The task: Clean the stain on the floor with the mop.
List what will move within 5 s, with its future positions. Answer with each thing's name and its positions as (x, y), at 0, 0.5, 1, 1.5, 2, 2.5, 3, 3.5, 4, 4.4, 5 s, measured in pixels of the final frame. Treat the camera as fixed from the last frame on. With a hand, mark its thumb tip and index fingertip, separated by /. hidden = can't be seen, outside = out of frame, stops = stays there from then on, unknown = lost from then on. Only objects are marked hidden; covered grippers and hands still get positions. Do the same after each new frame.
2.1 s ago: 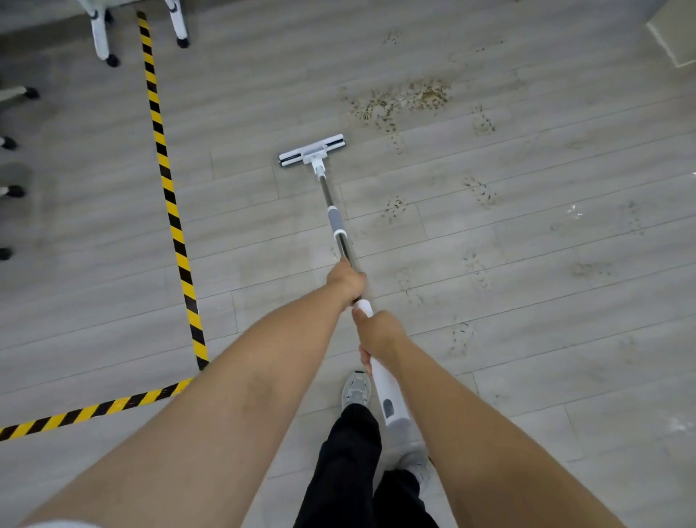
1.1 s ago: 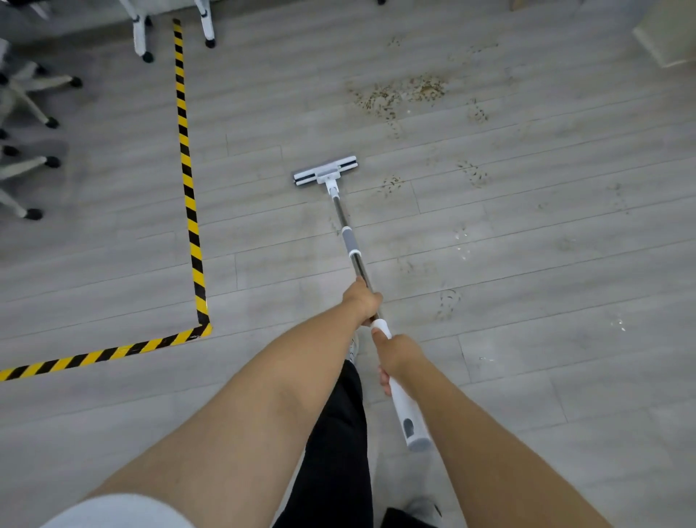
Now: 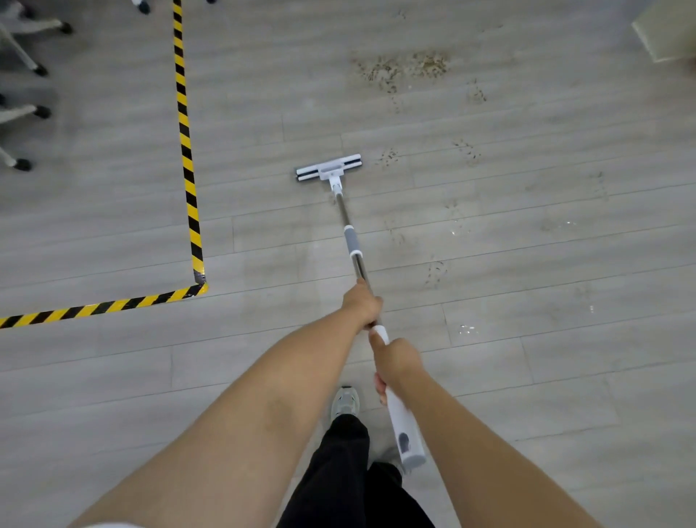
white flat mop with metal handle: (360, 268) (358, 270) (397, 434) outside outside (378, 489) outside outside outside outside outside
left hand: (376, 298)/(365, 285) (376, 300)/(362, 283) (414, 461)/(396, 429) outside outside (391, 513)/(379, 483) outside outside outside outside outside
right hand: (375, 333)/(376, 366) (376, 334)/(376, 368) outside outside outside outside outside outside outside outside outside

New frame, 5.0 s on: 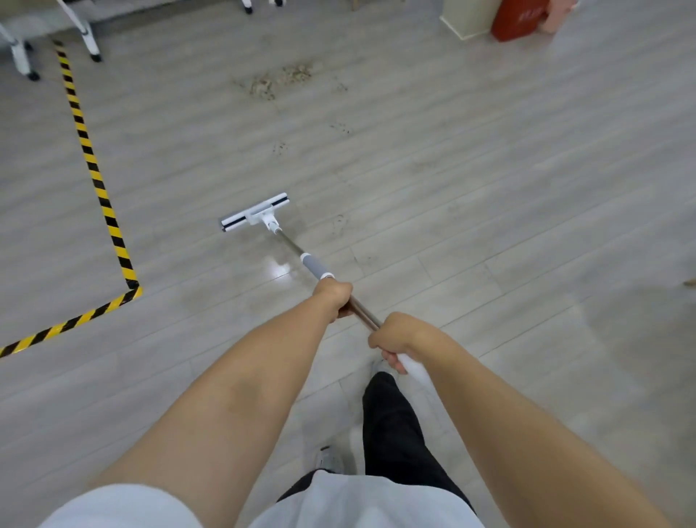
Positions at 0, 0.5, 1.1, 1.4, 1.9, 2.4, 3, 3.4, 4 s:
white flat mop with metal handle: (337, 287) (324, 170) (275, 68) (274, 31) outside outside outside outside outside
left hand: (347, 288)/(343, 285) (334, 183)/(331, 182) (288, 91)/(287, 87) (285, 54)/(284, 52) outside outside (217, 3)/(216, 4) (226, 7)/(223, 10) (257, 28)/(257, 34)
right hand: (379, 344)/(383, 352) (373, 192)/(380, 196) (313, 67)/(320, 64) (312, 27)/(317, 23) outside outside outside outside/(216, 0) (249, 16)/(252, 22)

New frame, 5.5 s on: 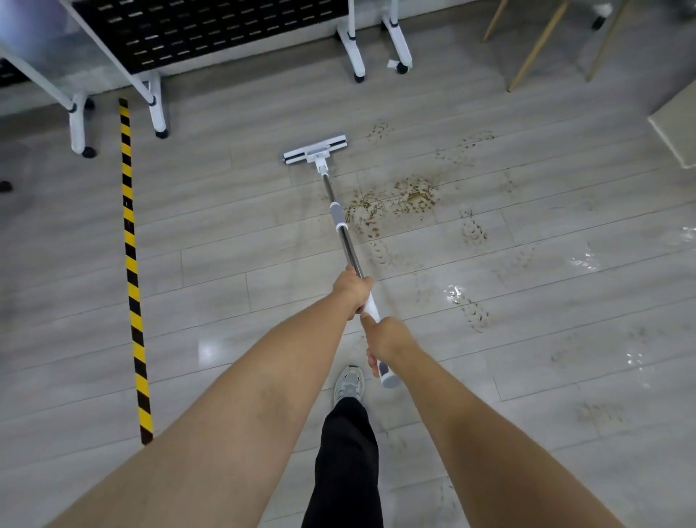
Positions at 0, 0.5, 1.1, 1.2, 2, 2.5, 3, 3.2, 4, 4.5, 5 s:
white flat mop with metal handle: (348, 244) (429, 503) (383, 413) (370, 378) (395, 407) outside outside outside (441, 433) (370, 294) (416, 401)
left hand: (368, 279)/(357, 271) outside/(437, 498) (409, 448)/(403, 422) (394, 414)/(387, 389) (420, 446)/(403, 413) outside outside outside (466, 467)/(445, 435) (389, 329)/(376, 314) (443, 443)/(422, 412)
right hand: (368, 314)/(369, 347) outside outside (393, 493)/outside (427, 526)/outside outside outside outside outside (390, 377)/(396, 404) (454, 522)/outside

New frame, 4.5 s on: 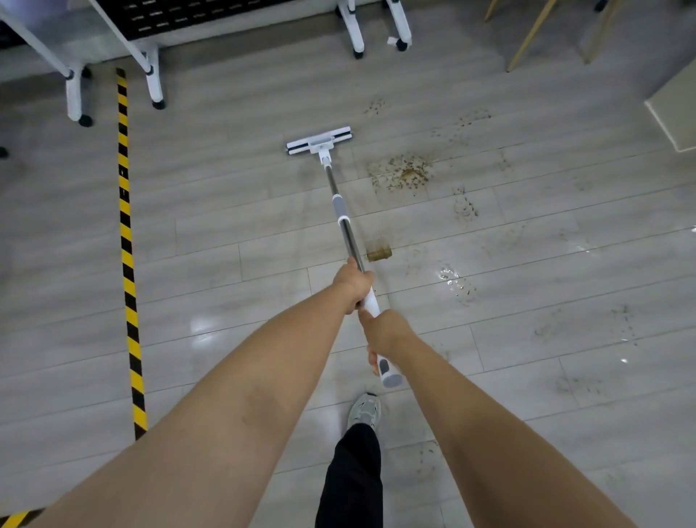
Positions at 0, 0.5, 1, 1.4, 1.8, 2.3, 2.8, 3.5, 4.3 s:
white flat mop with metal handle: (349, 237) (388, 336) outside outside outside outside outside outside outside
left hand: (368, 275)/(357, 262) (414, 379)/(397, 354) outside outside outside outside outside outside outside
right hand: (364, 312)/(369, 337) (417, 441)/(425, 472) outside outside outside outside outside outside outside

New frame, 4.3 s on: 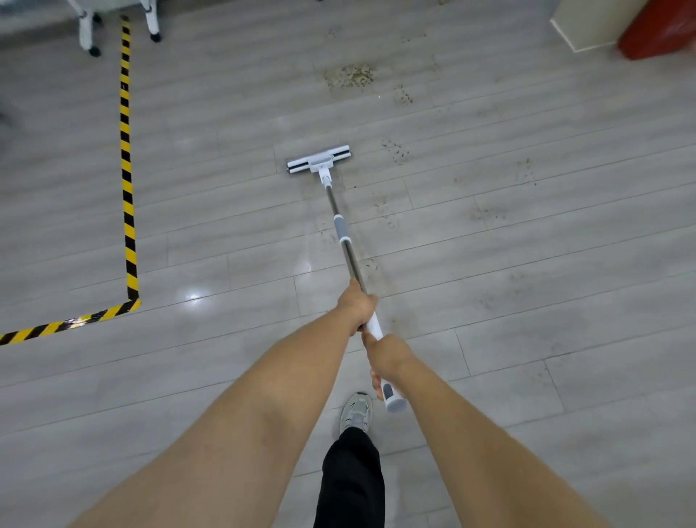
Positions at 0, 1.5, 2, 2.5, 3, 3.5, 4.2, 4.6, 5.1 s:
white flat mop with metal handle: (350, 256) (369, 353) (421, 474) outside outside outside outside outside outside
left hand: (373, 296)/(362, 284) (398, 395)/(390, 381) (453, 518)/(440, 494) outside outside outside outside outside outside
right hand: (367, 334)/(371, 362) (403, 459)/(410, 503) outside outside outside outside outside outside outside

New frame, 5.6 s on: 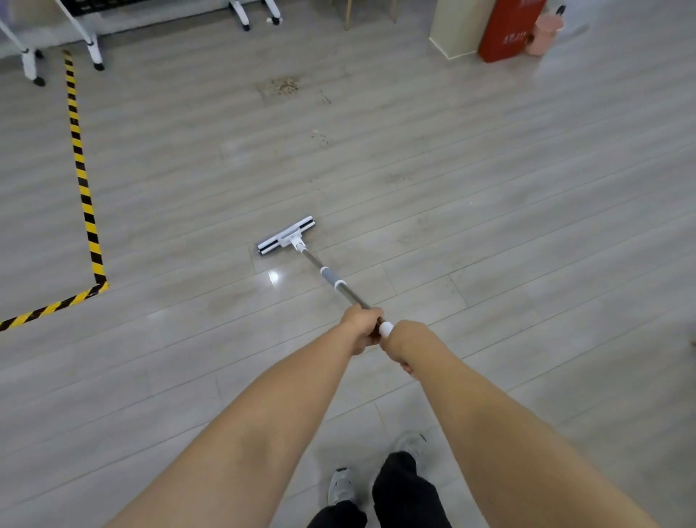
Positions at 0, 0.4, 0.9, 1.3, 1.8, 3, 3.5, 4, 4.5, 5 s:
white flat mop with metal handle: (349, 294) (370, 240) (386, 165) (352, 91) (326, 25) outside outside outside outside outside
left hand: (379, 317)/(380, 317) (389, 256)/(389, 255) (385, 177)/(382, 179) (356, 110)/(352, 112) (329, 44)/(326, 45) outside outside outside outside outside
right hand: (392, 344)/(392, 348) (421, 265)/(416, 269) (435, 143)/(432, 151) (393, 51)/(391, 64) outside/(373, 10) outside outside outside outside outside

